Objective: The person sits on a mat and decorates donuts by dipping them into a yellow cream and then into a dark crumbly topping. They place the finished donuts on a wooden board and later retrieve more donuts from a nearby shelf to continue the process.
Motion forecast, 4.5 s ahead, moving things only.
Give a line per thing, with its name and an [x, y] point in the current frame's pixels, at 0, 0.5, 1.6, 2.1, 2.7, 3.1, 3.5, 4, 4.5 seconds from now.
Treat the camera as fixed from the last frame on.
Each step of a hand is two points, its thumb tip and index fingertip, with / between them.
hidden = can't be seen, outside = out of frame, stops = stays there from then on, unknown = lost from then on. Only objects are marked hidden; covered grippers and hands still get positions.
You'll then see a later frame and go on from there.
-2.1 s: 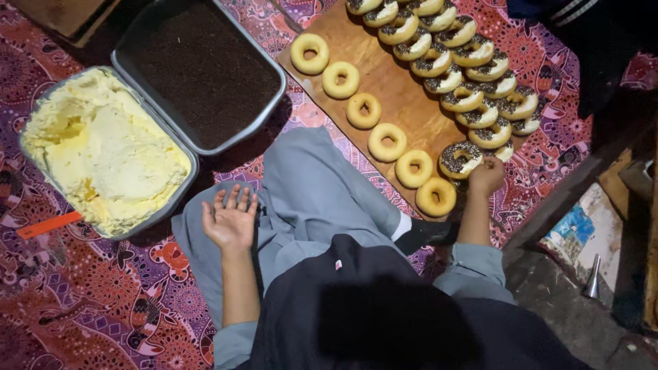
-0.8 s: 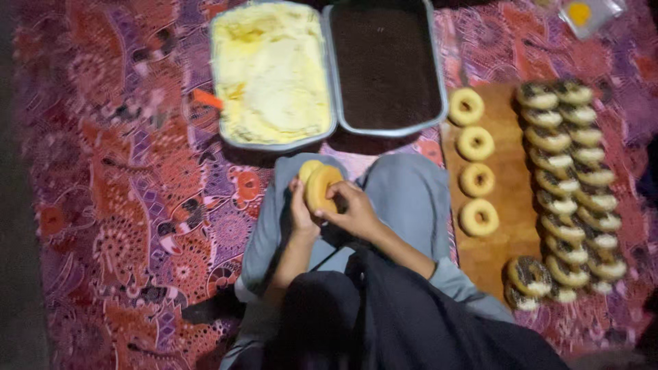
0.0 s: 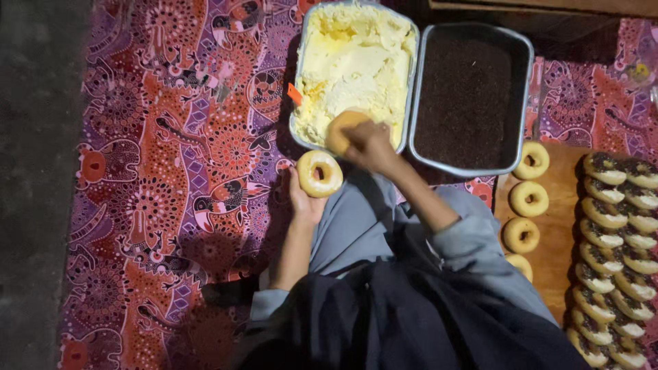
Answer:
ring donut: [347, 132] [329, 170] [392, 193] [453, 108] [471, 169] [541, 295] [552, 316] [548, 321] [548, 321]
ring donut: [319, 174] [314, 172] [359, 175] [353, 170] [367, 185] [411, 211] [417, 217] [423, 162] [428, 121]
left hand: [289, 167]/[310, 154] [302, 168]/[320, 155] [348, 165]/[370, 160] [334, 155]/[356, 147] [350, 166]/[371, 160] [406, 194]/[431, 195] [414, 205]/[438, 207] [354, 187]/[365, 186] [341, 178]/[354, 174]
right hand: [346, 152]/[337, 133] [346, 186]/[334, 167] [387, 219]/[385, 191] [438, 121]/[444, 102] [494, 178]/[482, 162] [550, 312]/[563, 309] [569, 326]/[578, 322] [452, 156]/[443, 150] [442, 127]/[440, 122]

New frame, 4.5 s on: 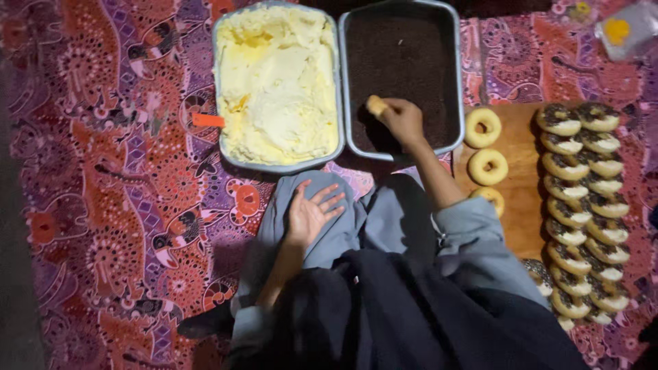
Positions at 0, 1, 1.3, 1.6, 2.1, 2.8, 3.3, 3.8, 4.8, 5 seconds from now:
ring donut: [378, 108] [542, 251] [535, 249] stops
ring donut: [495, 237] [495, 237] [495, 237] [495, 237] [495, 237] [505, 228] [395, 213] [284, 192] [278, 124] [251, 193]
ring donut: [488, 201] [488, 201] [488, 201] [488, 201] [488, 201] [488, 201] [403, 195] [268, 209] [269, 184] [262, 195]
left hand: [299, 188]/[312, 180] [294, 186]/[312, 180] [295, 186]/[314, 181] [296, 185]/[314, 180] [293, 185]/[312, 180] [295, 187]/[312, 181] [348, 217]/[346, 191] [241, 208]/[261, 193] [245, 192]/[256, 176] [238, 187]/[257, 170]
right hand: [390, 112]/[387, 107] [562, 266]/[577, 265] [528, 280]/[581, 265] [529, 276]/[587, 264] [526, 256]/[573, 245] [502, 222]/[512, 231] [412, 211]/[416, 189] [298, 201]/[290, 187] [280, 151]/[275, 142] [286, 185]/[269, 172]

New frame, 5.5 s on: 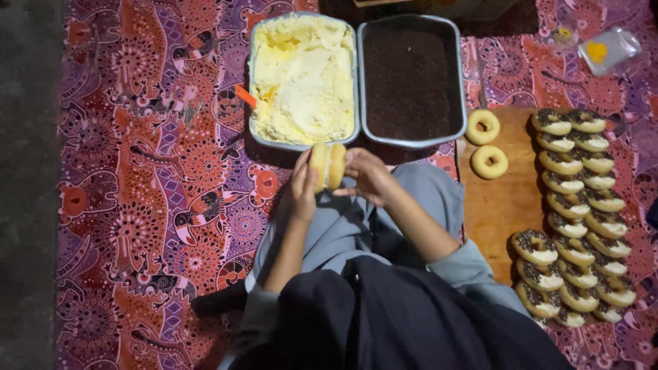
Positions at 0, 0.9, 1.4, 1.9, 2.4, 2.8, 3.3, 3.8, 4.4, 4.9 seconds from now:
ring donut: [336, 166] [391, 120] [446, 152] [533, 224] [536, 233] stops
ring donut: [319, 168] [327, 176] [347, 177] [405, 186] [392, 181] [400, 119] [494, 182] [540, 208] [531, 210] [531, 210]
ring donut: [489, 161] [489, 161] [489, 161] [489, 161] [489, 161] [489, 161] [489, 161] [489, 161] [488, 141] [395, 183]
ring donut: [481, 126] [481, 126] [481, 126] [481, 126] [481, 126] [481, 126] [481, 126] [481, 126] [479, 146] [381, 209]
left hand: [309, 169]/[313, 153] [301, 173]/[319, 166] [322, 171]/[342, 164] [376, 174]/[397, 174] [356, 179]/[369, 183] [309, 173]/[321, 173] [325, 170]/[340, 172] [353, 176]/[368, 179] [340, 175]/[355, 177] [364, 187]/[375, 177]
right hand: [341, 170]/[340, 163] [395, 121]/[397, 111] [464, 159]/[455, 147] [545, 241]/[554, 238] [413, 162]/[402, 161] [394, 129]/[395, 123] [512, 197]/[512, 188] [554, 213]/[557, 210] [488, 140]/[509, 143] [401, 185]/[403, 173]

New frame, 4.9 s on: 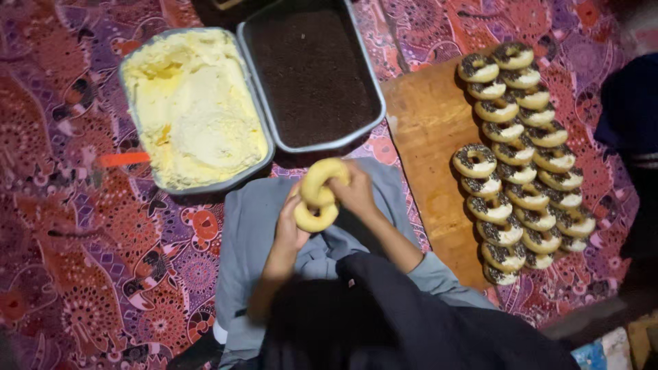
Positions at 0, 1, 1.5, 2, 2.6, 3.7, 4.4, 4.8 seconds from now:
ring donut: [325, 180] [190, 146] [178, 200] [222, 174] [327, 120] [469, 134] stops
ring donut: [315, 212] [218, 194] [216, 202] [235, 182] [268, 183] [325, 162] [351, 119] [461, 118]
left hand: [293, 192]/[305, 176] [204, 204]/[215, 186] [204, 202]/[215, 183] [218, 185]/[232, 171] [241, 179]/[262, 165] [288, 169]/[303, 168] [258, 178]/[271, 176] [265, 176]/[277, 173]
right hand: [335, 177]/[335, 163] [226, 164]/[215, 153] [231, 184]/[217, 175] [268, 172]/[255, 149] [354, 117]/[344, 106] [340, 139]/[333, 142] [374, 114]/[363, 110] [476, 126]/[484, 117]

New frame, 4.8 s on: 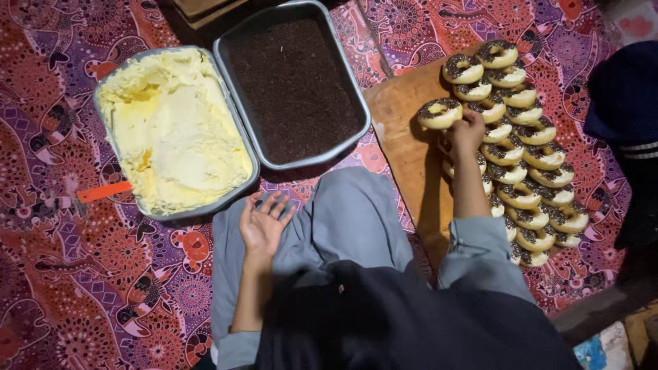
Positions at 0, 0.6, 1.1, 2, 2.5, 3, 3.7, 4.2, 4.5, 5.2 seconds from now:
stack of wooden boards: [206, 10] [206, 10] [206, 10] outside outside outside outside outside outside outside
left hand: [247, 200]/[259, 195] [247, 203]/[260, 197] [241, 169]/[253, 164] [235, 24]/[244, 31] outside [208, 66]/[206, 58] outside outside outside outside
right hand: [454, 120]/[461, 110] [431, 150]/[464, 120] [392, 102]/[412, 81] outside outside outside [144, 218]/[139, 213] [53, 239]/[47, 236] [80, 195]/[78, 193] [75, 121]/[75, 116]

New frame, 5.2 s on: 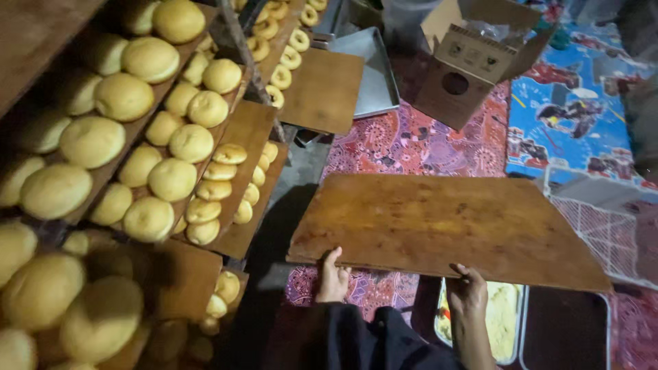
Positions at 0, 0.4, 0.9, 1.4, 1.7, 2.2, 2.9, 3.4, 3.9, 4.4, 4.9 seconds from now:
stack of wooden boards: [437, 226] [446, 208] [449, 187] [433, 144] [416, 126] [379, 148] [380, 121] [364, 104] [337, 93] [288, 90] hidden
left hand: [338, 249]/[341, 246] [355, 208]/[356, 205] [356, 191]/[358, 187] [348, 152]/[346, 152] [343, 135]/[340, 139] [316, 162]/[314, 164] [326, 155]/[326, 157] [311, 129]/[311, 129] [301, 157]/[302, 156] [284, 181]/[286, 180] [274, 159]/[278, 155]
right hand: [463, 271]/[467, 270] [476, 255]/[481, 251] [476, 228]/[477, 228] [454, 179]/[456, 179] [444, 164]/[445, 163] [406, 179]/[400, 183] [483, 151]/[461, 164] [436, 128]/[427, 134] [387, 114]/[385, 110] [292, 102]/[288, 101] [284, 100]/[283, 97]

